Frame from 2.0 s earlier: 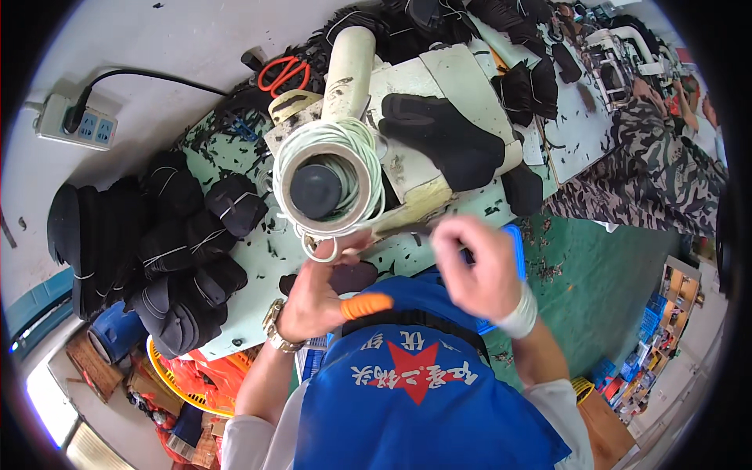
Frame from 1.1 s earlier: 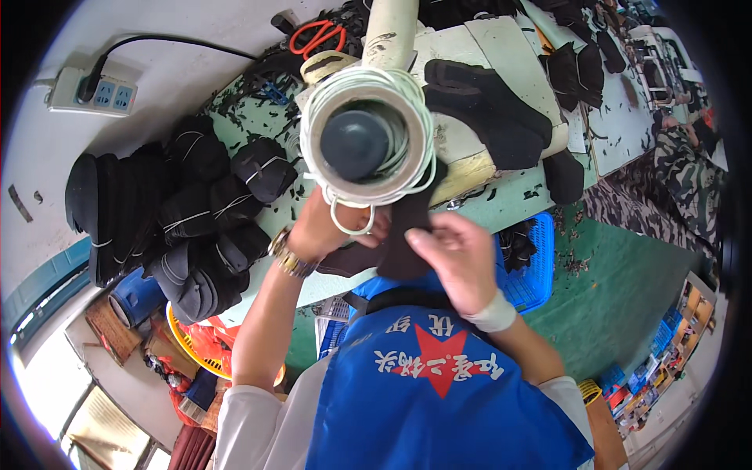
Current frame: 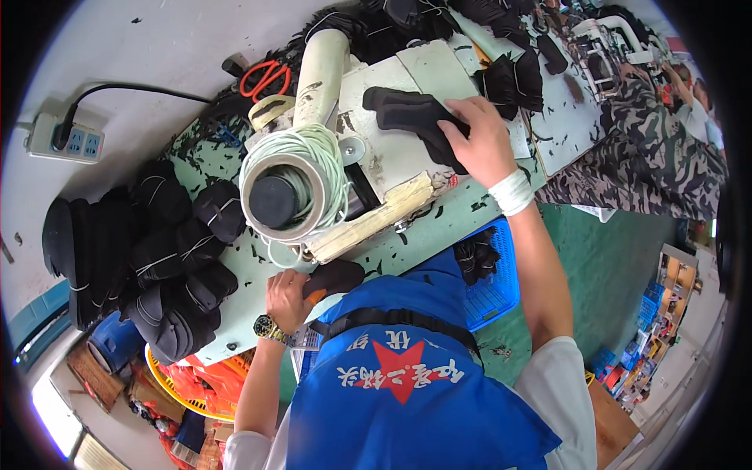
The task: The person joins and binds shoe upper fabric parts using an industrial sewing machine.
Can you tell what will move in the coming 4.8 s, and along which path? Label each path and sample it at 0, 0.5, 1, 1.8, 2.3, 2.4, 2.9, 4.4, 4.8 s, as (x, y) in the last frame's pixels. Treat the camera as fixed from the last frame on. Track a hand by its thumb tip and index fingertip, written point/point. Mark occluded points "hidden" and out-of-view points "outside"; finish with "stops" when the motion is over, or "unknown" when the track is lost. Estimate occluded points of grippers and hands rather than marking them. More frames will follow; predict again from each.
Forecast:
black fabric shoe upper piece: (432, 125) (431, 123) (384, 270) (391, 243) (382, 199) (382, 191) (390, 178) (437, 120) (428, 124)
black fabric shoe upper piece: (333, 278) (333, 278) (333, 278) (333, 278) (333, 278) (333, 278) (333, 278) (330, 281) (350, 311)
left hand: (316, 292)/(309, 281) (318, 293)/(311, 281) (345, 284)/(355, 258) (340, 281)/(346, 264) (324, 235)/(317, 248) (319, 226)/(317, 230) (314, 220)/(322, 219) (317, 288)/(307, 278) (339, 322)/(336, 313)
right hand: (445, 121)/(451, 108) (443, 134)/(451, 119) (424, 258)/(414, 246) (430, 226)/(431, 229) (399, 195)/(415, 191) (390, 187)/(404, 183) (387, 186)/(401, 183) (494, 154)/(479, 143) (379, 304)/(362, 253)

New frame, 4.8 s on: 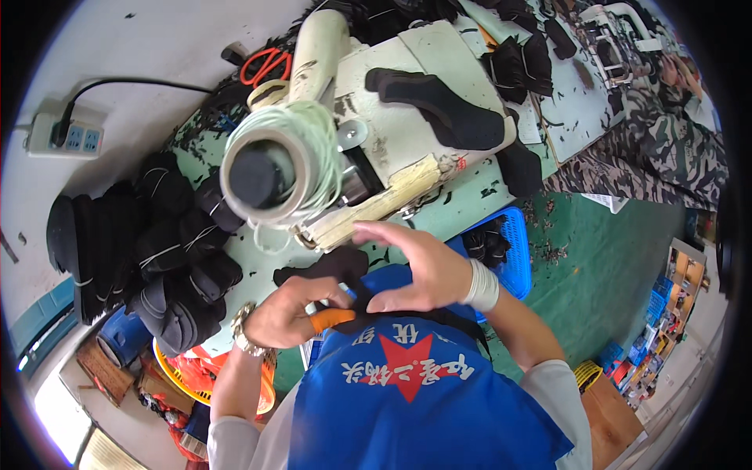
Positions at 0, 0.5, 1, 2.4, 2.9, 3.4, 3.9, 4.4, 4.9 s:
black fabric shoe upper piece: (356, 301) (347, 227) (370, 227) (350, 248) (290, 260) (459, 90) (443, 101) (427, 112) (337, 268)
left hand: (344, 313)/(341, 303) (289, 219)/(298, 212) (328, 257)/(340, 234) (317, 216)/(326, 221) (294, 216)/(301, 212) (322, 277)/(308, 265) (324, 279)/(313, 270) (328, 278)/(316, 267) (324, 224)/(328, 220)
right hand: (385, 294)/(367, 240) (371, 220)/(381, 231) (409, 274)/(390, 252) (351, 226)/(373, 241) (330, 230)/(315, 236) (463, 119)/(467, 115) (438, 130)/(438, 119) (439, 142)/(440, 140) (344, 261)/(347, 267)

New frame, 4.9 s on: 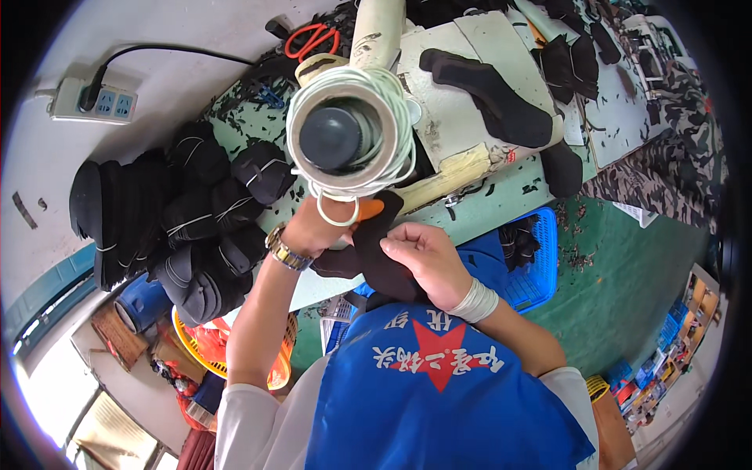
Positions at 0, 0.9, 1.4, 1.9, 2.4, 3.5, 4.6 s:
black fabric shoe upper piece: (378, 249) (497, 89) stops
black fabric shoe upper piece: (335, 263) (372, 247) (406, 274) (388, 207) (417, 213) (400, 234) (418, 232)
left hand: (366, 203)/(371, 200) (356, 265)/(349, 253) (369, 293)/(378, 283) (316, 209)/(329, 159) (379, 224)/(387, 222) (358, 201)/(369, 202) (389, 241)/(410, 202)
right hand: (384, 243)/(386, 249) (497, 120)/(498, 106) (399, 292)/(390, 231) (394, 200)/(395, 212) (440, 277)/(428, 253) (401, 220)/(420, 231) (456, 239)/(449, 223)

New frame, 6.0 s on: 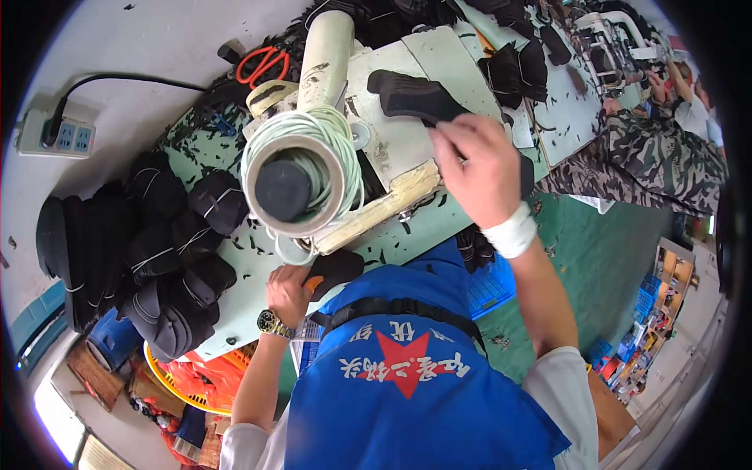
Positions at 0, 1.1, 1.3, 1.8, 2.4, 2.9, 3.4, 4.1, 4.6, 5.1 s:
black fabric shoe upper piece: (333, 270) (365, 273) (335, 235) (420, 198) (366, 256) (286, 269) (372, 261) (386, 261) (326, 279) (439, 110)
left hand: (317, 282)/(310, 271) (348, 286)/(339, 274) (291, 234)/(292, 236) (343, 253)/(351, 261) (321, 228)/(332, 230) (305, 220)/(313, 211) (330, 239)/(356, 238) (332, 252)/(344, 229) (310, 222)/(326, 219) (313, 284)/(302, 278)
right hand: (444, 132)/(448, 123) (391, 259)/(401, 255) (362, 215)/(386, 222) (418, 213)/(429, 208) (364, 245)/(376, 248) (310, 248)/(308, 258) (408, 244)/(392, 232) (405, 252)/(403, 241) (331, 260)/(357, 278) (436, 146)/(442, 146)

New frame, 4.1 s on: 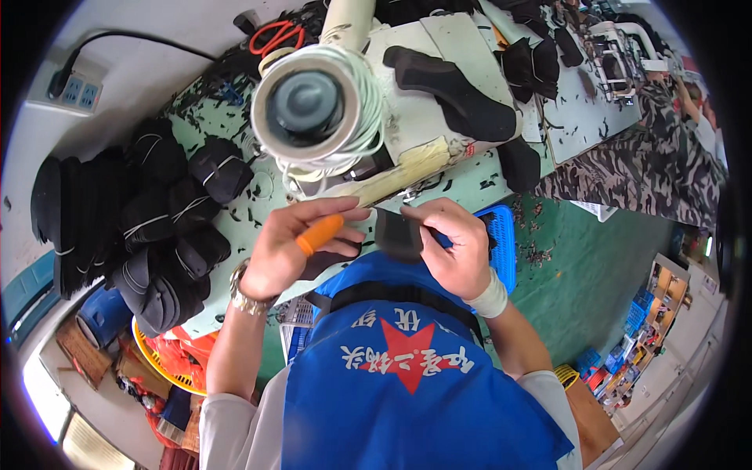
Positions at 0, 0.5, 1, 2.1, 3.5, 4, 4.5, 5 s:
black fabric shoe upper piece: (398, 234) (330, 250) (464, 87) (457, 87) (457, 87) hidden hidden hidden
black fabric shoe upper piece: (323, 261) (323, 261) (330, 249) (415, 154) (300, 222) (463, 87) (467, 84) (460, 82)
left hand: (340, 219)/(354, 199) (318, 190)/(334, 189) (312, 260)/(301, 253) (332, 197)/(326, 212) (328, 174)/(336, 165) (304, 249)/(303, 255) (317, 263)/(298, 239) (313, 267)/(292, 240)
right hand: (417, 228)/(415, 217) (337, 231)/(362, 252) (457, 124)/(462, 125) (422, 163)/(438, 170) (338, 202)/(333, 216) (467, 118)/(470, 102) (455, 98)/(480, 67) (456, 98)/(472, 80)

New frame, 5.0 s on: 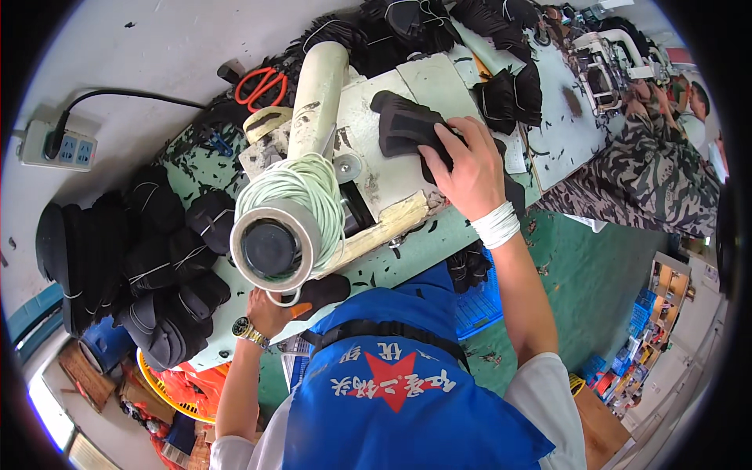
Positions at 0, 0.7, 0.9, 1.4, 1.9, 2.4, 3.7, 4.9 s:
black fabric shoe upper piece: (322, 291) (319, 291) (316, 294) (351, 268) (341, 266) (398, 246) (325, 299) (440, 149)
black fabric shoe upper piece: hidden hidden hidden (290, 313) (290, 313) (290, 313) (290, 313) (319, 301)
left hand: (307, 309)/(286, 284) (301, 304)/(294, 302) (292, 301)/(292, 296) (329, 283)/(328, 285) (280, 248)/(282, 258) (339, 275)/(348, 283) (302, 284)/(306, 253) (321, 332)/(313, 320)
right hand: (430, 148)/(445, 128) (379, 266)/(380, 260) (350, 306)/(353, 298) (373, 270)/(367, 259) (353, 249)/(354, 253) (415, 255)/(425, 249) (340, 261)/(342, 276) (388, 247)/(391, 222)

